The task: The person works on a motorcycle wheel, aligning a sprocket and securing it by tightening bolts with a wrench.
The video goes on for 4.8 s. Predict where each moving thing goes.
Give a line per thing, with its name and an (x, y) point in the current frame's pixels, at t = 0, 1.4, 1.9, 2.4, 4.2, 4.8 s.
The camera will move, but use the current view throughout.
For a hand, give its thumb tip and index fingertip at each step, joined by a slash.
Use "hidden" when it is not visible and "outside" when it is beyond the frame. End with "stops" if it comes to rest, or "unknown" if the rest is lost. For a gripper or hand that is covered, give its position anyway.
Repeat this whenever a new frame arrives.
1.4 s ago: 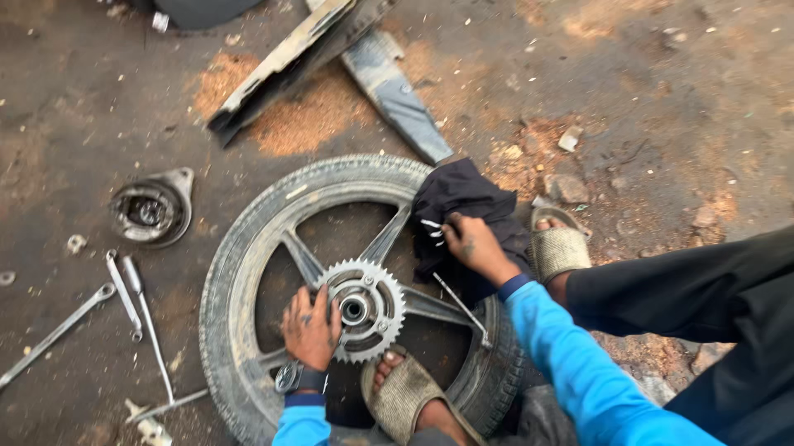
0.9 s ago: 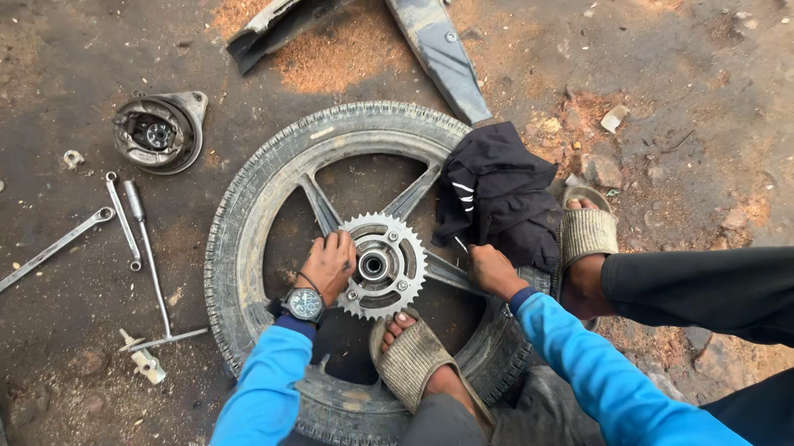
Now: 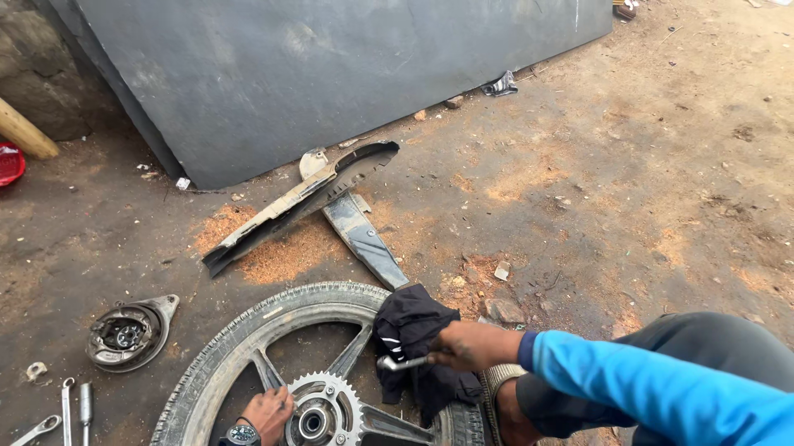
steel ring wrench: (428, 359) hidden (412, 409) stops
left hand: (283, 418)/(292, 392) outside unknown
right hand: (433, 362)/(437, 360) (426, 340)/(410, 324) (458, 342)/(427, 319) (586, 391)/(547, 393) (431, 378)/(416, 390) (421, 411)/(383, 370)

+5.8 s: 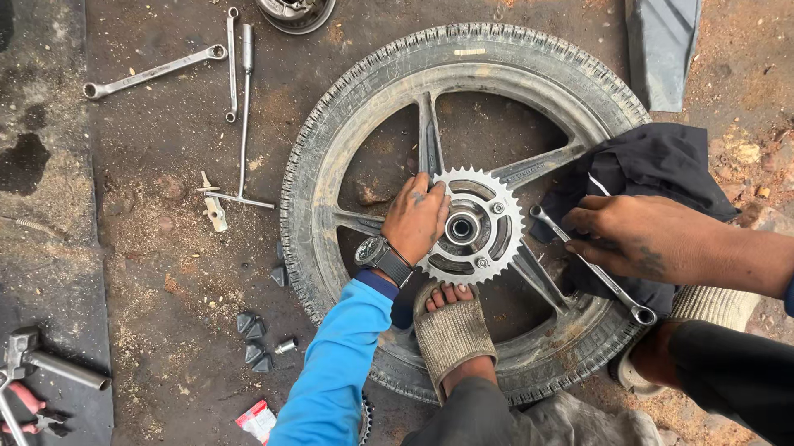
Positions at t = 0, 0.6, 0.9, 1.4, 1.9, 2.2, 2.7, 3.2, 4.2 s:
steel ring wrench: (591, 263) (591, 263) (591, 263) (591, 263) (591, 263) (591, 263) (591, 263) (591, 260) (501, 213)
small steel nut: (435, 198) (443, 193) (445, 193) (445, 193) (446, 193) (447, 193) (446, 193) (444, 194) (457, 181)
left hand: (447, 198)/(441, 188) (448, 205)/(442, 178) (443, 203)/(445, 177) (450, 203)/(449, 174) (455, 190)/(439, 189) (443, 208)/(447, 179) (449, 197)/(441, 189) (451, 204)/(443, 189) (453, 184)/(444, 178)
right hand: (572, 254)/(565, 222) (585, 259)/(581, 232) (586, 258)/(580, 231) (589, 260)/(589, 233) (588, 261)/(583, 234) (595, 263)/(593, 238) (599, 261)/(596, 233) (591, 265)/(588, 239) (493, 205)/(493, 219)

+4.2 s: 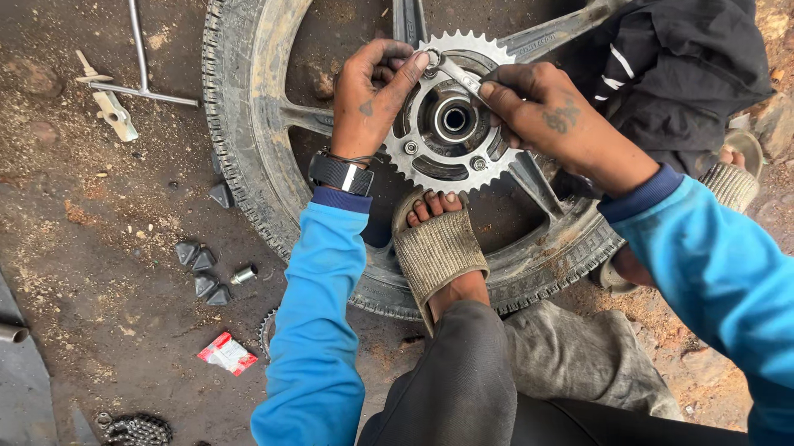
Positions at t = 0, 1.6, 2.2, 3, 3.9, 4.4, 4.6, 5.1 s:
steel ring wrench: (494, 99) hidden (384, 153) (377, 150) (440, 194) (533, 124) (568, 113) (559, 125)
small steel nut: (431, 59) hidden hidden (298, 58) (359, 118) (361, 119) (371, 101) (429, 73)
left hand: (426, 63)/(414, 57) (249, 109)/(242, 97) (400, 93)/(397, 82) (295, 53)/(303, 28) (333, 117)/(359, 100) (368, 125)/(375, 96) (377, 109)/(384, 89) (429, 85)/(428, 57)

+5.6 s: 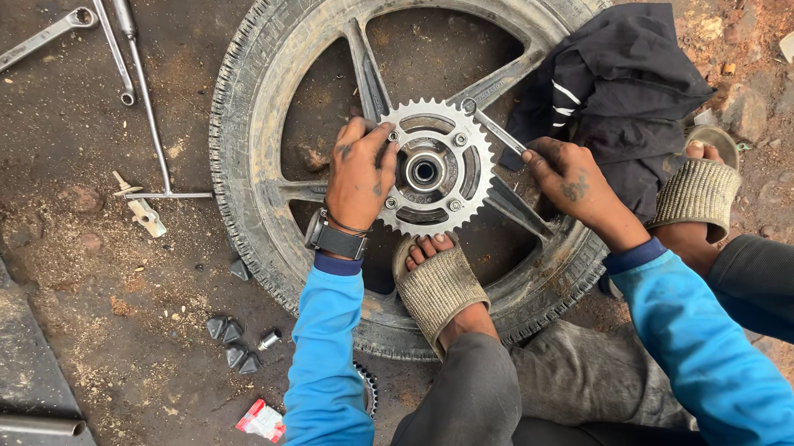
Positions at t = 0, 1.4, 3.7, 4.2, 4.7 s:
steel ring wrench: (526, 154) (523, 159) hidden hidden (518, 124)
small steel nut: (392, 135) (353, 135) hidden hidden hidden
left hand: (392, 144)/(392, 124) (350, 140)/(355, 116) unknown

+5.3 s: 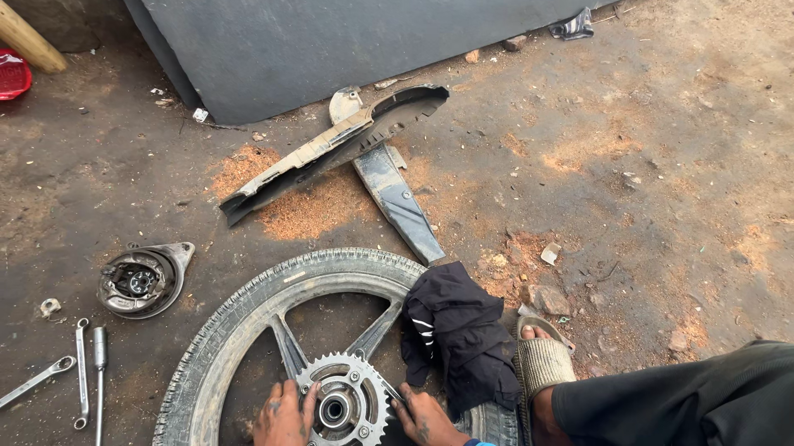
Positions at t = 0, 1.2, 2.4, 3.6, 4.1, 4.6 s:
steel ring wrench: (399, 399) (395, 363) (367, 426) outside (328, 401) (354, 329)
silver toothed sprocket: (335, 406) (335, 406) outside outside outside outside
small steel nut: hidden (293, 419) (306, 427) (295, 436) (332, 413) (358, 396)
left hand: (312, 393)/(292, 393) (290, 419)/(281, 408) (304, 421)/(297, 418) outside outside outside
right hand: (394, 405)/(397, 396) (380, 367)/(391, 363) outside/(372, 438) outside unknown

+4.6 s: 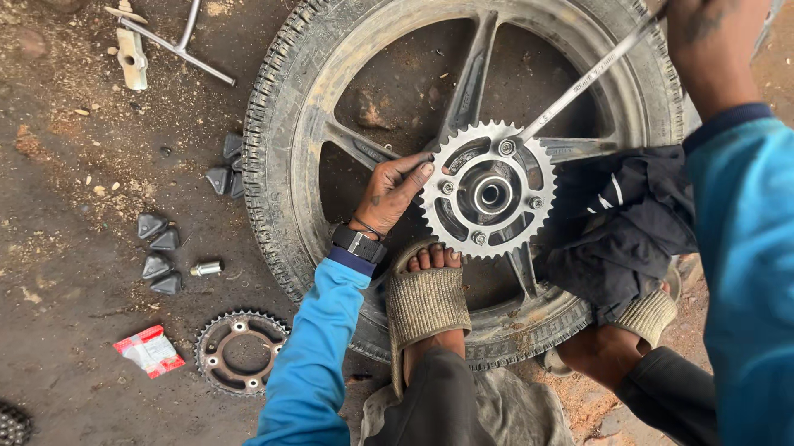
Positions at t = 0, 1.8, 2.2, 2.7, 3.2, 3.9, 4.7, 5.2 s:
steel ring wrench: (583, 82) (578, 93) (486, 216) (414, 128) (431, 159) (456, 203) (564, 97) (464, 205)
silver toothed sprocket: (489, 190) (483, 182) (479, 173) (475, 170) (476, 179) (472, 171) (480, 175) (470, 164)
small steel nut: (506, 147) (489, 141) (492, 129) (492, 121) (491, 122) (488, 124) (483, 136) (481, 118)
left hand: (431, 169)/(442, 160) (417, 165)/(421, 154) (414, 155)/(418, 143) (403, 153)/(406, 147) (408, 159)/(413, 149) (403, 151)/(410, 142) (411, 156)/(415, 146) (404, 144)/(413, 132)
right hand: (697, 15)/(700, 23) (680, 24)/(686, 49) (497, 333)/(483, 283) (289, 140)/(302, 130) unknown

